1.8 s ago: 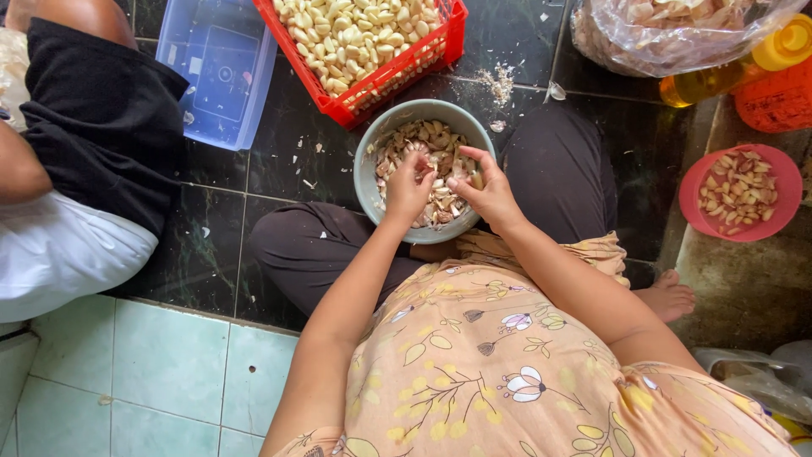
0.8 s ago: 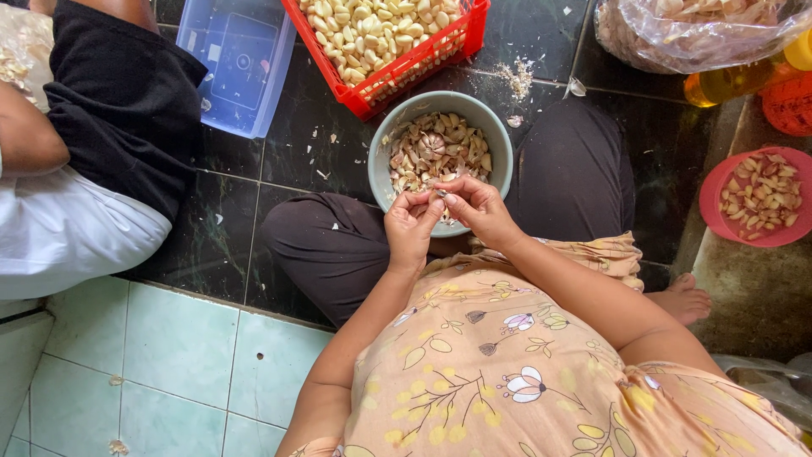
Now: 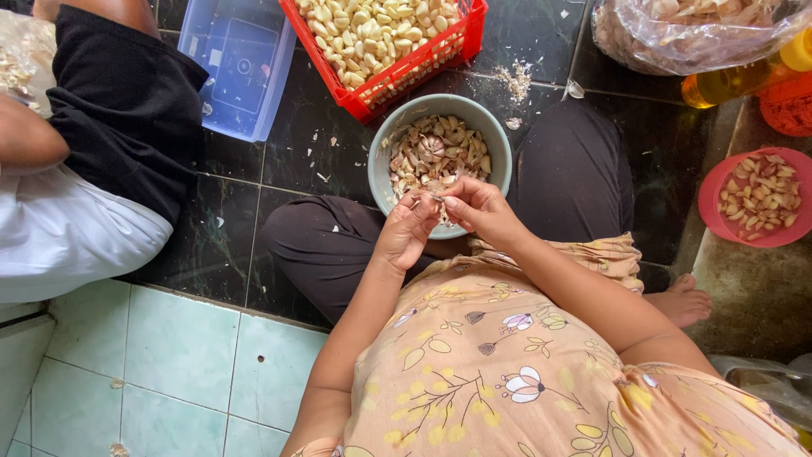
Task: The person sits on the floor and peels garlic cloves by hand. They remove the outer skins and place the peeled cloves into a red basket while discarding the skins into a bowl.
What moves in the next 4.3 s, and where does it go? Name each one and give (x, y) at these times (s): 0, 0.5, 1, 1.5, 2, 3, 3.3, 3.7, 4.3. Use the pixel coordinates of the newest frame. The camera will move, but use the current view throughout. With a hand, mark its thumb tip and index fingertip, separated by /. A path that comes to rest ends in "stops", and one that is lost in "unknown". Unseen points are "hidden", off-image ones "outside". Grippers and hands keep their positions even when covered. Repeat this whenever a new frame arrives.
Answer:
garlic clove: (433, 199) (435, 207) (430, 198) (433, 195) (431, 203) (432, 167) (441, 183) (441, 182) (428, 138)
small paring knife: hidden hidden (445, 211) hidden hidden hidden hidden (457, 192) (485, 177)
left hand: (429, 199)/(429, 192) (438, 213)/(432, 205) (436, 204)/(423, 188) (439, 203)/(429, 185) (437, 206)/(429, 195) (427, 167)/(433, 150) (440, 188)/(440, 168) (440, 187)/(437, 172) (435, 148)/(427, 136)
right hand: (446, 199)/(442, 198) (447, 184)/(441, 180) (447, 210)/(435, 191) (450, 194)/(442, 186) (459, 184)/(452, 161) (474, 178)/(471, 159) (459, 187)/(453, 171) (455, 192)/(448, 174) (487, 158)/(482, 146)

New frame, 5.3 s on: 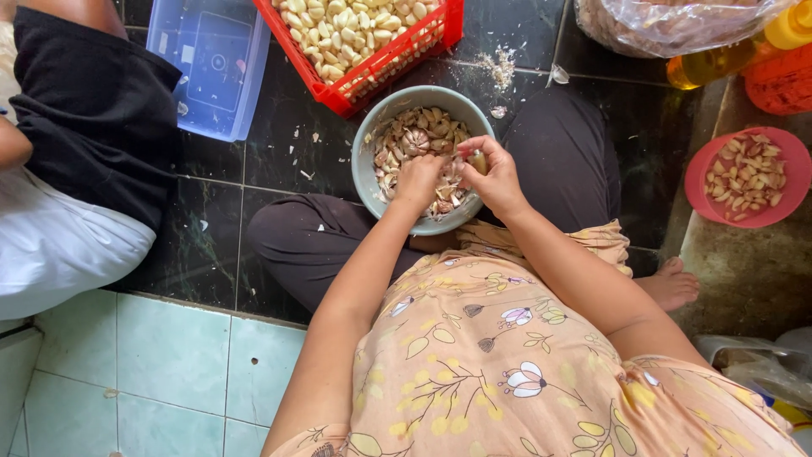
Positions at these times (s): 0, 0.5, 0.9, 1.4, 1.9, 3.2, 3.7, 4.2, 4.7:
garlic clove: hidden (418, 181) (422, 192) (418, 191) (424, 202) (408, 194) (409, 194) (413, 196) (414, 200)
small paring knife: (476, 164) (441, 190) hidden hidden hidden hidden hidden hidden hidden
left hand: (441, 174)/(443, 169) (417, 181)/(408, 179) (415, 189)/(413, 192) (419, 194)/(410, 194) (421, 204)/(419, 196) (413, 198)/(409, 181) (414, 200)/(403, 187) (421, 201)/(406, 188) (419, 203)/(412, 191)
right hand: (456, 165)/(458, 146) (436, 194)/(424, 163) (430, 193)/(416, 178) (427, 195)/(420, 182) (430, 187)/(426, 186) (420, 201)/(410, 190) (425, 197)/(417, 186) (425, 198)/(419, 187) (433, 183)/(426, 174)

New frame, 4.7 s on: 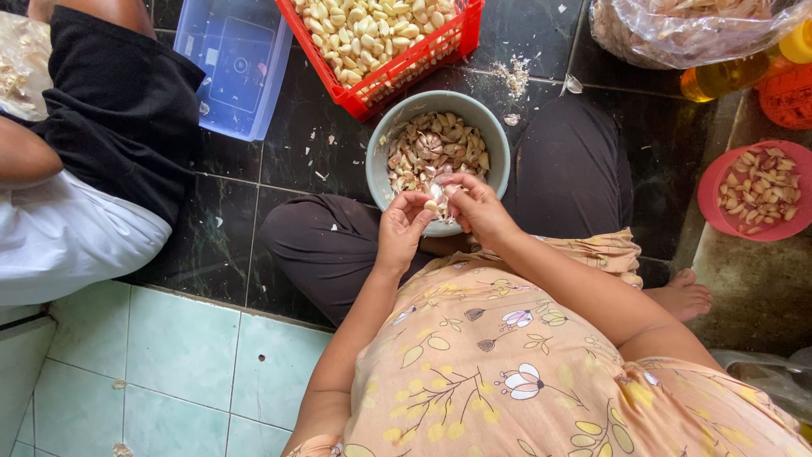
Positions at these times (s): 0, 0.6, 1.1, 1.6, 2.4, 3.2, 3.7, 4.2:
garlic clove: hidden hidden hidden (439, 198) (437, 210) (438, 210) (433, 214) (436, 217)
small paring knife: hidden hidden (481, 179) (469, 192) (447, 217) stops
left hand: (435, 208)/(428, 195) (395, 103)/(378, 67) (417, 170)/(415, 173) (446, 202)/(434, 192) (438, 210)/(423, 206) (440, 212)/(425, 212) (436, 217)/(430, 220) (443, 221)/(436, 220)
right hand: (449, 188)/(443, 179) (468, 171)/(457, 159) (457, 184)/(468, 164) (453, 202)/(441, 186) (448, 214)/(435, 201) (451, 216)/(437, 202) (451, 222)/(436, 206) (448, 222)/(438, 210)

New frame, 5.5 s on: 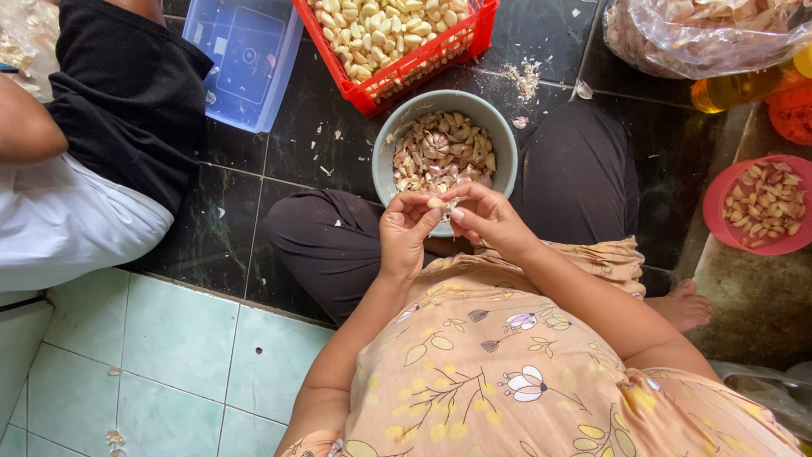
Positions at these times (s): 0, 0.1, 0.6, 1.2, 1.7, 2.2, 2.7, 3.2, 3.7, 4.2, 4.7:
small paring knife: (450, 213) (451, 215) hidden hidden hidden hidden hidden (500, 177) (502, 173) hidden hidden
left hand: (444, 209)/(428, 199) (442, 210)/(428, 201) (445, 210)/(431, 203) (440, 208)/(429, 201) (445, 213)/(430, 206) (436, 207)/(425, 196) (442, 210)/(421, 192) (419, 111)/(414, 80) (425, 184)/(428, 183) (441, 199)/(439, 191) (440, 201)/(429, 190)
right hand: (453, 213)/(442, 198) (451, 215)/(441, 198) (453, 206)/(443, 196) (457, 198)/(447, 187) (448, 214)/(438, 204) (456, 197)/(447, 187) (455, 195)/(446, 182) (477, 169)/(477, 171) (487, 168)/(488, 158) (455, 204)/(445, 185) (448, 206)/(438, 182)

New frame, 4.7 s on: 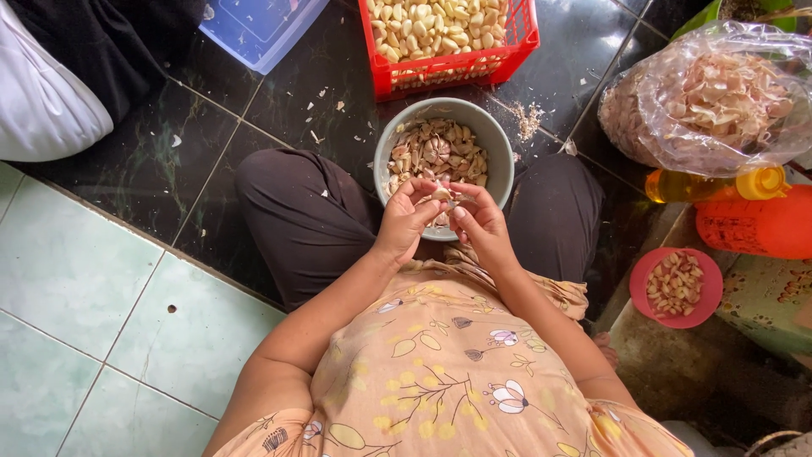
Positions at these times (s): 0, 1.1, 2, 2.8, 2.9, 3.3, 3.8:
garlic clove: (441, 193) (452, 203) (457, 205) (442, 194) (440, 195) (445, 195) (440, 205)
left hand: (442, 200)/(434, 187) (455, 206)/(447, 203) (456, 208)/(454, 203) (449, 203)/(439, 184) (446, 202)/(436, 185) (448, 200)/(441, 184) (448, 210)/(442, 189)
right hand: (457, 207)/(452, 180) (462, 209)/(455, 193) (468, 196)/(460, 187) (459, 211)/(454, 193) (455, 210)/(450, 196) (464, 201)/(460, 188) (477, 196)/(473, 183)

